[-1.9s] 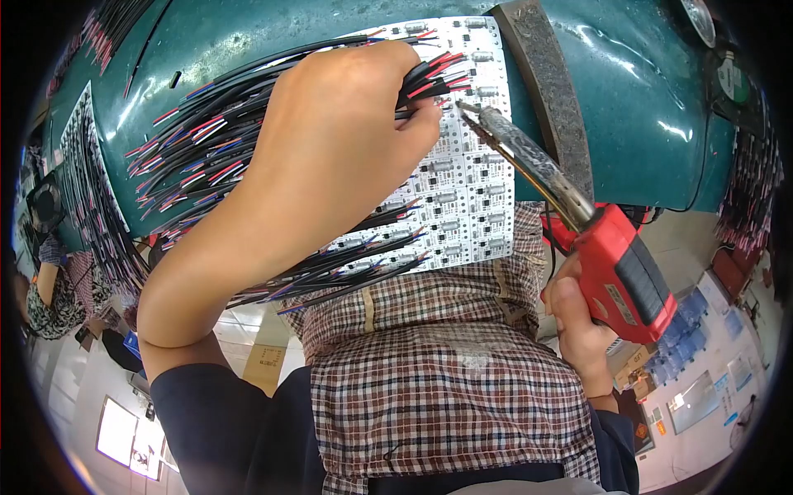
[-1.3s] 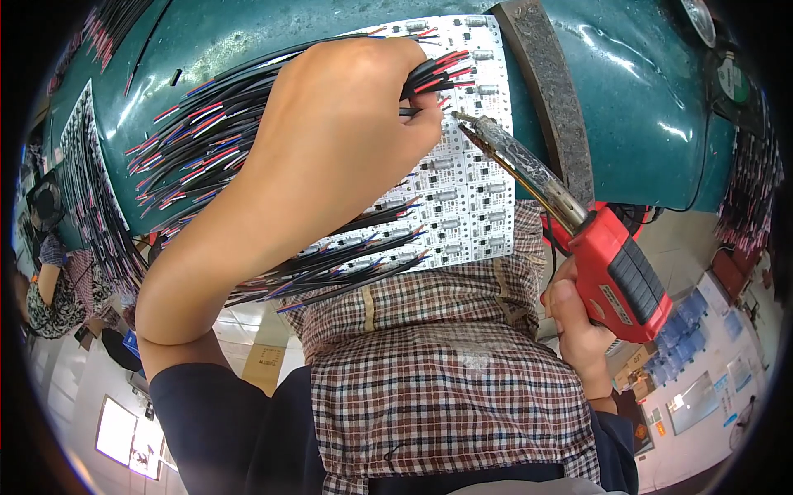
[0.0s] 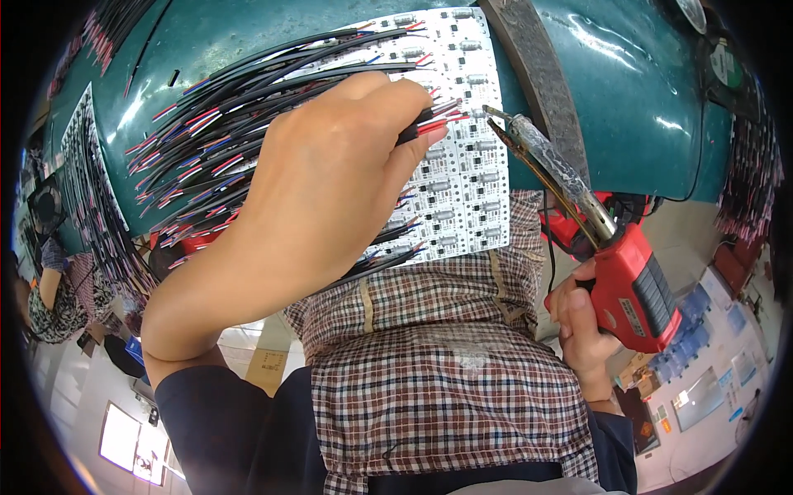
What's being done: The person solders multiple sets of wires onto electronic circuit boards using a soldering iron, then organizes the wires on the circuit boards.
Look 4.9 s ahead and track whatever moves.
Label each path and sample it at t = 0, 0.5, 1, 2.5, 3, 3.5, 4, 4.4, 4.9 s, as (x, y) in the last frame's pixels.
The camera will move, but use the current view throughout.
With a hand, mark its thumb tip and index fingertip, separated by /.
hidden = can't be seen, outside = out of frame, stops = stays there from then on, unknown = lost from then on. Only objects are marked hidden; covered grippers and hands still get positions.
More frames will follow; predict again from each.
red soldering gun: (618, 254) (598, 248) (586, 238) (597, 242) (609, 245) (590, 247) (612, 252) (617, 260) (587, 264)
bunch of black wires with red and white tips: (414, 127) (406, 133) (405, 133) (405, 108) (406, 107) (411, 100) (411, 98) (332, 40) (418, 153)
left hand: (424, 130)/(412, 112) (424, 137)/(393, 127) (425, 134)/(391, 127) (417, 131)/(392, 118) (413, 128)/(392, 115) (414, 131)/(396, 112) (417, 126)/(396, 101) (390, 53)/(380, 41) (422, 161)/(405, 145)
right hand: (570, 288)/(575, 266) (549, 293)/(560, 265) (543, 283)/(549, 276) (552, 286)/(558, 272) (557, 288)/(561, 274) (549, 293)/(559, 275) (560, 292)/(564, 289) (564, 296)/(566, 296) (543, 305)/(552, 282)

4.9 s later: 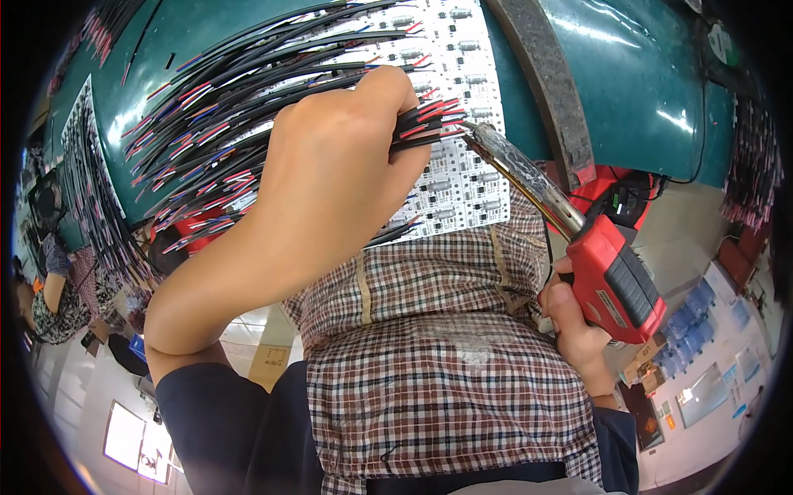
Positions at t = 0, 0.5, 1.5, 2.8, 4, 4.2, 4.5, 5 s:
red soldering gun: (592, 245) (588, 237) (588, 242) (608, 252) (584, 234) (578, 231) (575, 226) (589, 237)
bunch of black wires with red and white tips: (410, 126) (413, 127) (413, 112) (405, 105) (396, 136) (399, 131) (403, 131) (405, 125)
left hand: (415, 135)/(396, 117) (413, 139)/(397, 119) (428, 136)/(397, 109) (426, 121)/(405, 109) (417, 136)/(394, 124) (419, 134)/(395, 121) (417, 132)/(397, 121) (426, 133)/(402, 120)
right hand: (548, 289)/(556, 265) (551, 280)/(555, 271) (547, 286)/(557, 274) (559, 292)/(565, 281) (544, 277)/(551, 256) (541, 274)/(546, 259) (539, 271)/(546, 263) (547, 279)/(557, 256)

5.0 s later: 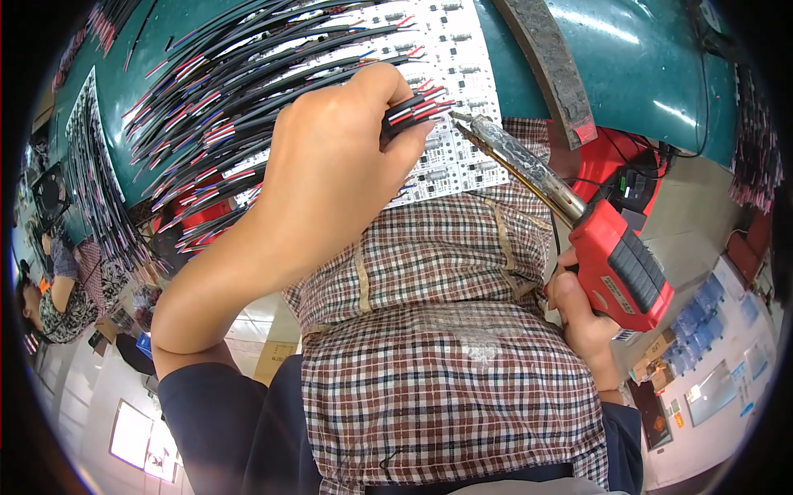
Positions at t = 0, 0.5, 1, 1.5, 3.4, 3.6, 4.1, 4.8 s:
red soldering gun: (596, 231) (587, 228) (593, 238) (626, 257) (588, 232) (582, 228) (585, 238) (584, 246)
bunch of black wires with red and white tips: (398, 116) (401, 111) (403, 106) (410, 104) (411, 142) (410, 145) (405, 141) (405, 138)
left hand: (420, 124)/(394, 112) (425, 127)/(398, 112) (422, 126)/(398, 110) (424, 126)/(402, 109) (417, 139)/(405, 129) (417, 143)/(403, 132) (415, 140)/(396, 130) (418, 138)/(396, 127)
right hand: (553, 276)/(563, 252) (552, 275)/(559, 263) (554, 282)/(562, 271) (576, 290)/(586, 279) (545, 282)/(559, 250) (543, 279)/(556, 255) (545, 286)/(551, 265) (543, 293)/(555, 266)

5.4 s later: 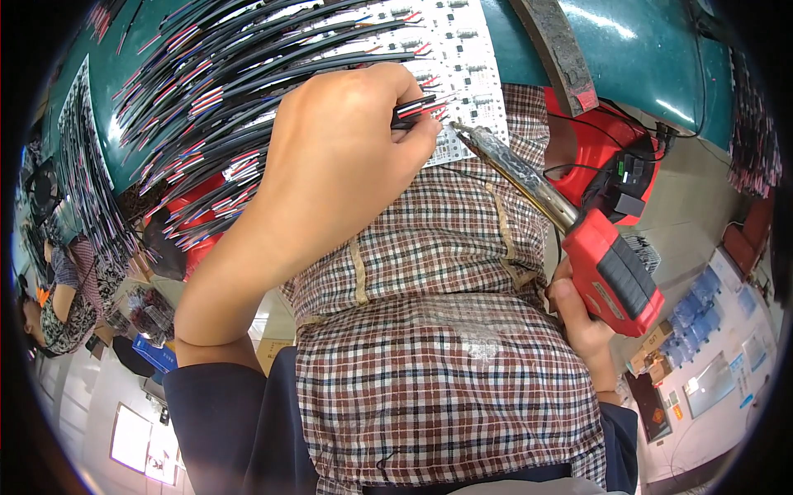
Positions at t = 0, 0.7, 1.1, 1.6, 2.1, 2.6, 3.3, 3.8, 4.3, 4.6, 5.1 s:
red soldering gun: (587, 238) (613, 237) (612, 243) (592, 245) (577, 238) (585, 244) (583, 249) (584, 249) (583, 258) (575, 253) (626, 247)
bunch of black wires with red and white tips: (409, 110) (398, 91) (408, 148) (416, 162) (414, 161) (414, 160) (406, 155) (410, 155) (411, 152) (409, 151) (422, 145)
left hand: (429, 123)/(401, 110) (413, 92)/(402, 87) (420, 132)/(416, 121) (422, 159)/(417, 140) (420, 170)/(408, 146) (418, 160)/(407, 144) (425, 155)/(402, 145) (420, 155)/(400, 145) (428, 159)/(410, 139) (429, 158)/(407, 137) (417, 149)/(407, 141)
right hand: (550, 283)/(558, 265) (567, 278)/(571, 270) (565, 283)/(570, 271) (549, 292)/(560, 264) (544, 285)/(552, 264) (546, 292)/(554, 267) (547, 292)/(552, 273) (546, 293)/(556, 265) (545, 297)/(551, 274) (546, 296)/(551, 276) (579, 283)/(578, 279)

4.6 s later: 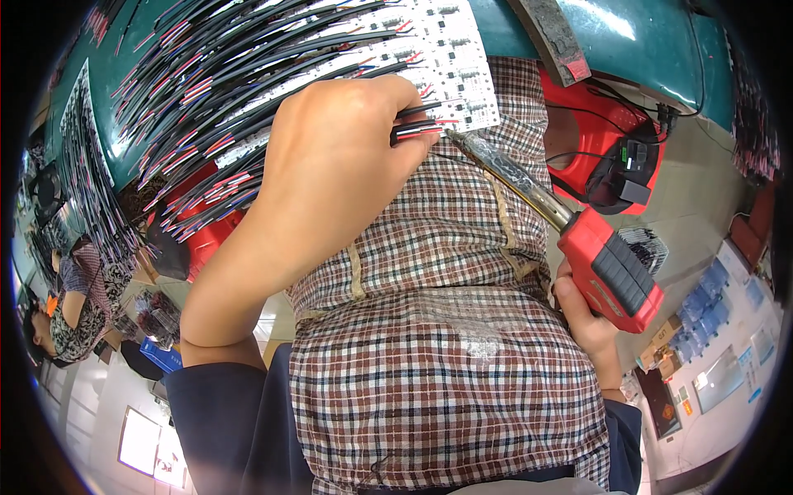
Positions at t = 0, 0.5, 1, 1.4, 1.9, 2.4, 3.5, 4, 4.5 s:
red soldering gun: (584, 235) (637, 227) (648, 200) (657, 185) (667, 175) (693, 163) (658, 115) (659, 128) (678, 133)
left hand: (427, 134)/(404, 113) (414, 123)/(404, 116) unknown
right hand: (555, 280)/(559, 259) (588, 265)/(588, 261) (607, 239)/(605, 221) (615, 227)/(616, 211) (626, 220)/(622, 210) (646, 207)/(643, 195) (603, 197)/(613, 152) (601, 211)/(612, 174) (622, 203)/(636, 174)

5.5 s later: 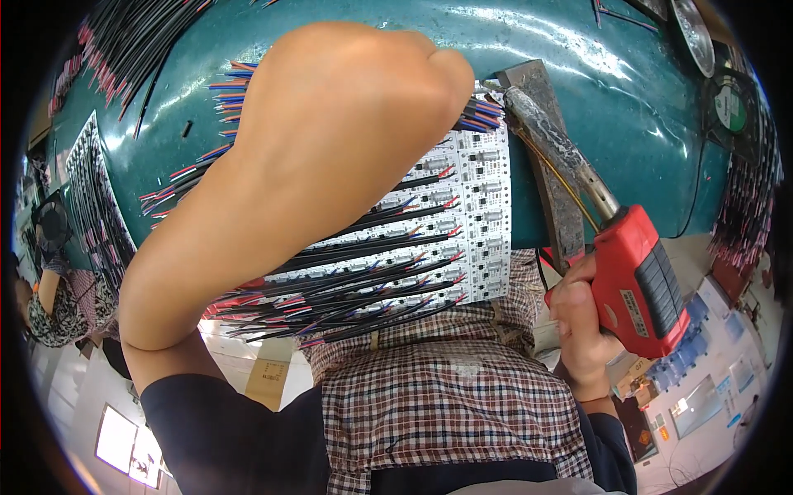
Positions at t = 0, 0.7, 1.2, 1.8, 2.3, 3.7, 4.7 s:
red soldering gun: (624, 235) (652, 249) (641, 246) (622, 244) (596, 234) (585, 243) (609, 266)
bunch of black wires with blue and orange tips: (465, 115) (190, 6) (406, 93) (411, 102) (404, 93) (421, 93) (407, 105)
left hand: (404, 111)/(421, 85) outside (435, 98)/(427, 64) (434, 105)/(413, 92) (428, 108)/(401, 102) (430, 116)/(409, 98) (432, 104)/(422, 76)
right hand: (566, 284)/(570, 283) (588, 291)/(591, 272) (580, 293)/(584, 275) (565, 290)/(572, 275) (546, 287)/(558, 261) (541, 292)/(550, 280) (556, 305)/(563, 283)

